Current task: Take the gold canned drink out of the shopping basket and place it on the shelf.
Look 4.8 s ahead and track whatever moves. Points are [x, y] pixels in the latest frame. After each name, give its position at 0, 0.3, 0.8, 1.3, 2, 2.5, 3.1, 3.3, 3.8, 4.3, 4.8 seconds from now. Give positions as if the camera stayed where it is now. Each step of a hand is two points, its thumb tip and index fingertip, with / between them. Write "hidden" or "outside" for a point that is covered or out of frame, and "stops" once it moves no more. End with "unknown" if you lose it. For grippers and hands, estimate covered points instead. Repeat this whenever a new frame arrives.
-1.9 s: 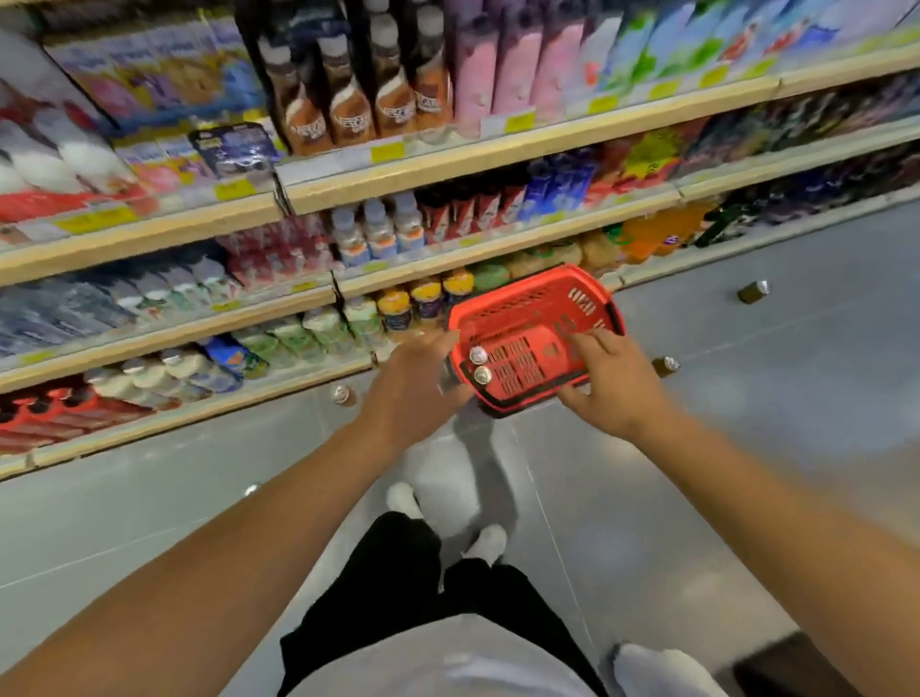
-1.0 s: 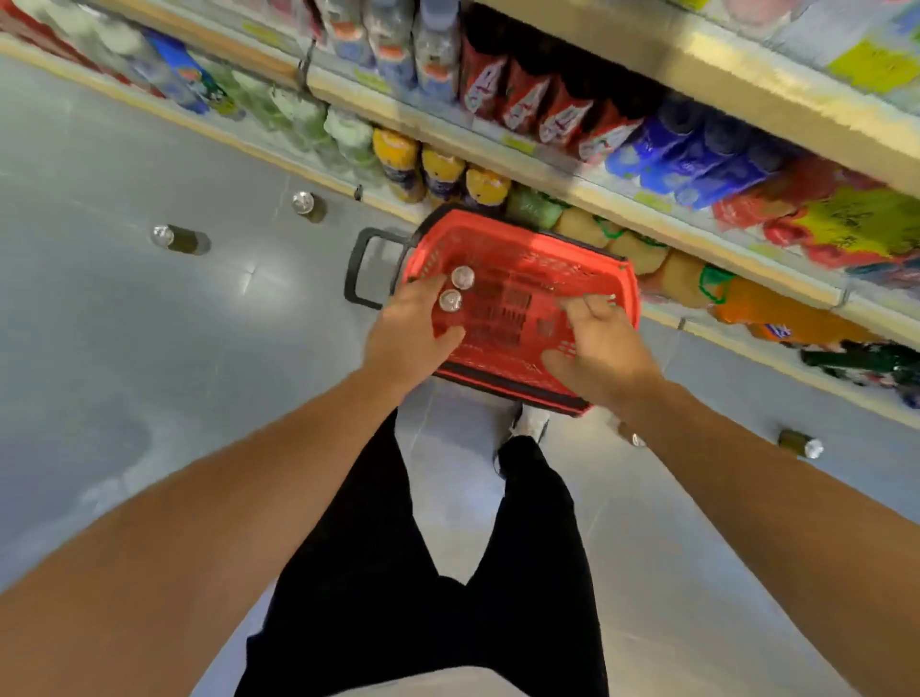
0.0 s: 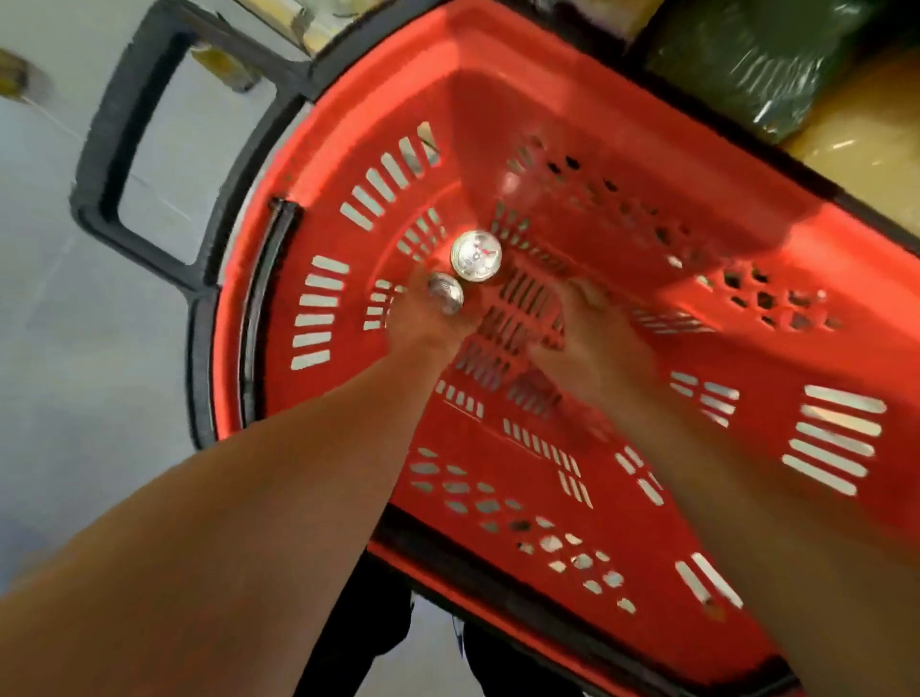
gold drink can: [446, 293] [442, 291] [438, 293] [399, 327] hidden hidden hidden hidden hidden hidden hidden
gold drink can: [476, 256] [476, 256] [479, 259] [581, 347] hidden hidden hidden hidden hidden hidden hidden
left hand: [482, 304]/[434, 270] [475, 293]/[431, 269] [453, 324]/[423, 267] [425, 406]/[383, 266] unknown
right hand: [531, 345]/[546, 275] [517, 329]/[531, 260] [479, 294]/[475, 230] [540, 416]/[603, 280] unknown

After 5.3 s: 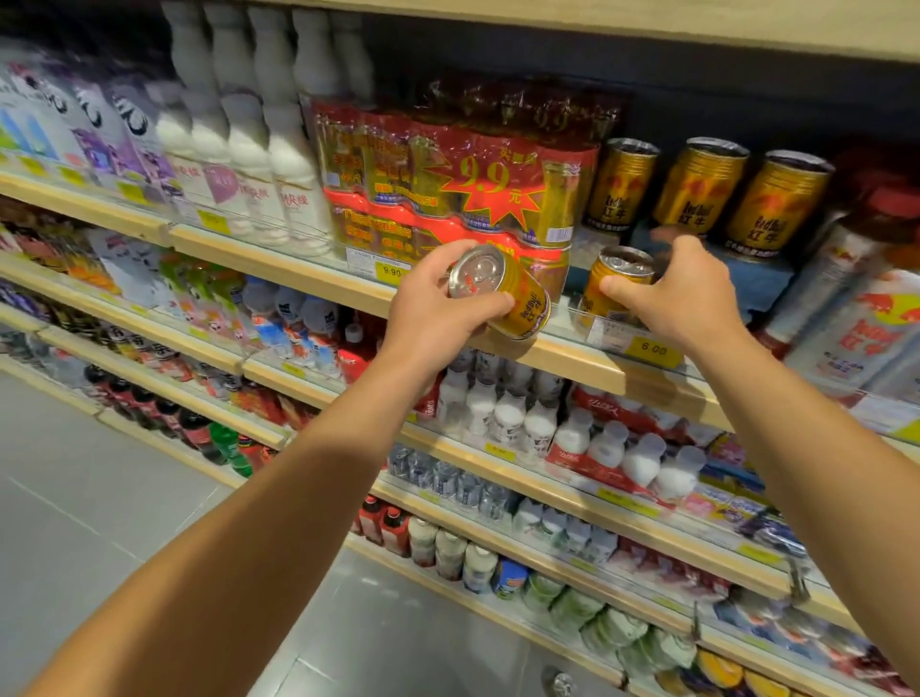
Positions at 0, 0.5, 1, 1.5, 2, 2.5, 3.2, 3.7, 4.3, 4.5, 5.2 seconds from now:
gold drink can: [500, 290] [496, 297] [482, 296] [526, 281] [732, 256] [708, 296] [683, 307] [688, 312] [680, 311] [685, 313] hidden
gold drink can: [617, 285] [609, 287] [596, 286] [603, 308] [603, 308] [603, 308] [603, 308] [603, 308] [603, 308] [603, 308] hidden
left hand: [513, 298]/[482, 245] [512, 305]/[484, 250] [495, 306]/[468, 248] [535, 293]/[513, 231] [776, 268]/[742, 196] [773, 305]/[733, 264] [717, 311]/[713, 261] [710, 306]/[733, 265] [703, 305]/[725, 264] [705, 311]/[723, 251] outside/[532, 652]
right hand: [599, 276]/[657, 238] [586, 273]/[649, 248] [589, 265]/[624, 226] [619, 266]/[654, 228] [717, 410]/[747, 348] [713, 421]/[751, 356] [708, 419]/[750, 356] [709, 419]/[750, 355] [709, 422]/[748, 357] [707, 420]/[746, 356] outside/[578, 665]

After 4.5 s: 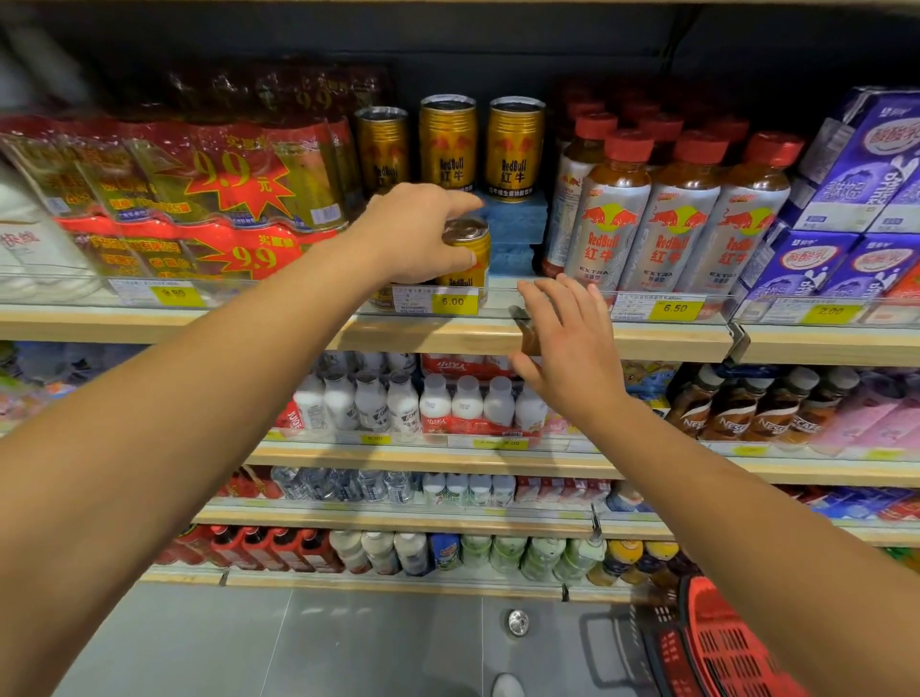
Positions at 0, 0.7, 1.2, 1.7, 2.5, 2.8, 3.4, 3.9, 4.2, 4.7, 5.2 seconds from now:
gold drink can: hidden outside outside outside [428, 691] [466, 651] [470, 666] [468, 696] outside outside [414, 373]
gold drink can: [516, 622] [516, 622] [516, 622] [516, 622] [516, 622] [515, 624] [518, 655] [544, 673] [555, 661] [591, 510] [594, 258]
left hand: [474, 255]/[479, 197] [433, 690]/[424, 613] outside outside outside/[415, 681] [472, 664]/[456, 636] [474, 674]/[456, 648] outside/[449, 646] outside/[432, 628] [409, 608]/[387, 514] [437, 362]/[402, 286]
right hand: [514, 352]/[527, 287] [472, 691]/[477, 604] outside/[490, 696] outside/[456, 692] [468, 682]/[475, 649] [504, 634]/[514, 604] [511, 663]/[517, 633] [534, 694]/[536, 639] [541, 696]/[549, 621] [588, 530]/[606, 456] [585, 255]/[612, 185]

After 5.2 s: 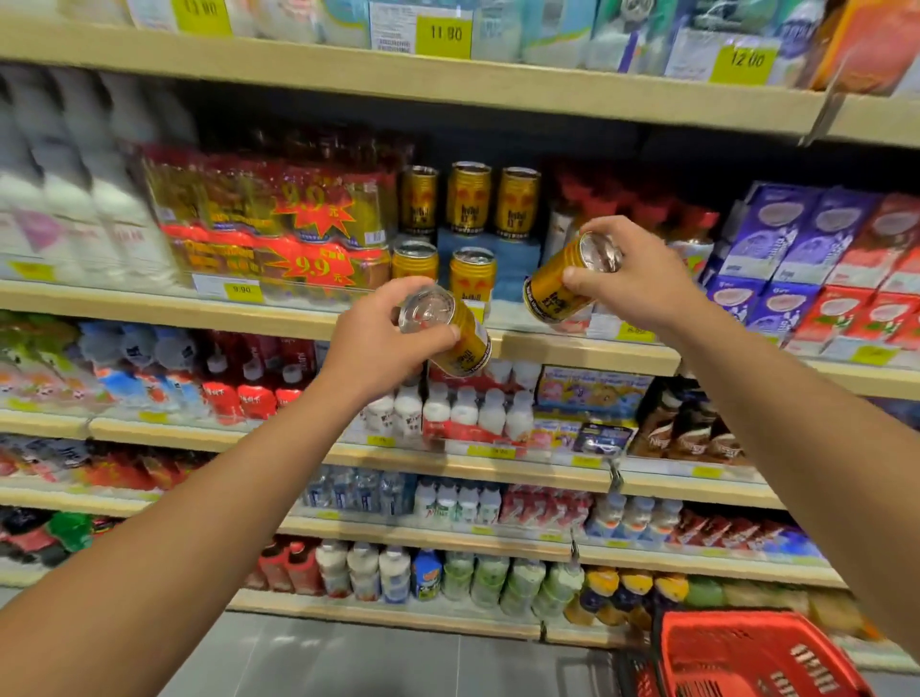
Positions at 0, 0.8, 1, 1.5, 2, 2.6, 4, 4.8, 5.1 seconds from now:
gold drink can: [446, 331] [408, 264] [399, 266] [390, 272] [396, 271] [402, 273] [530, 226] stops
gold drink can: [571, 276] [517, 272] [516, 278] [514, 285] [515, 285] [518, 288] stops
left hand: [461, 326]/[438, 280] [418, 265]/[407, 229] [410, 267]/[403, 234] [401, 273]/[402, 239] [406, 275]/[409, 239] [415, 279]/[413, 237] [547, 205]/[535, 190] [554, 222]/[532, 179] [555, 223]/[534, 180]
right hand: [563, 267]/[583, 226] [496, 263]/[511, 229] [497, 271]/[514, 240] [513, 278]/[512, 237] [518, 267]/[508, 254] [525, 265]/[510, 245] [577, 253]/[603, 206] [578, 248]/[600, 196] [579, 247]/[600, 197]

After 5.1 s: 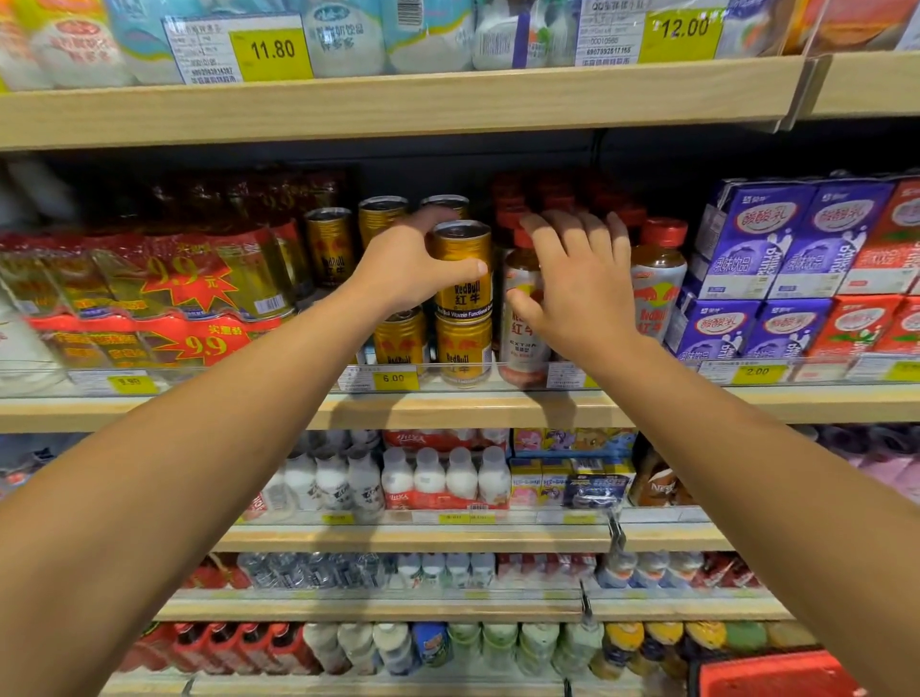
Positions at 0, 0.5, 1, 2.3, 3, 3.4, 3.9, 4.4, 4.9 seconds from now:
gold drink can: [461, 269] [460, 269] [434, 274] hidden hidden hidden hidden hidden hidden
left hand: [482, 262]/[455, 211] [477, 264]/[450, 197] [450, 360]/[438, 274] outside outside outside outside outside outside
right hand: [518, 288]/[536, 223] [515, 283]/[532, 214] [518, 395]/[555, 315] outside outside outside outside outside outside

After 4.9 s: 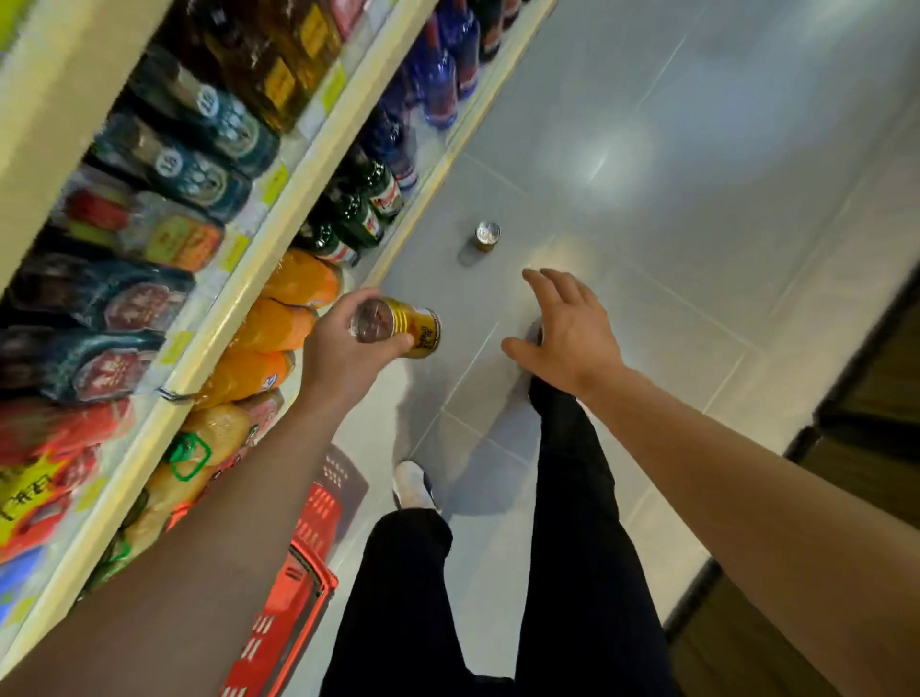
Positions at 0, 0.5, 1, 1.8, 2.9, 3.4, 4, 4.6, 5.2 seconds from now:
gold drink can: [397, 326] [441, 221] [451, 242] [470, 217] outside outside hidden hidden hidden
gold drink can: [486, 236] [486, 236] [486, 236] [550, 197] outside outside hidden hidden hidden
left hand: [411, 337]/[387, 294] [456, 222]/[428, 199] [461, 248]/[444, 228] [496, 232]/[456, 187] outside unknown
right hand: [505, 336]/[529, 266] [509, 218]/[514, 172] [485, 251]/[474, 223] [566, 207]/[543, 160] outside outside unknown

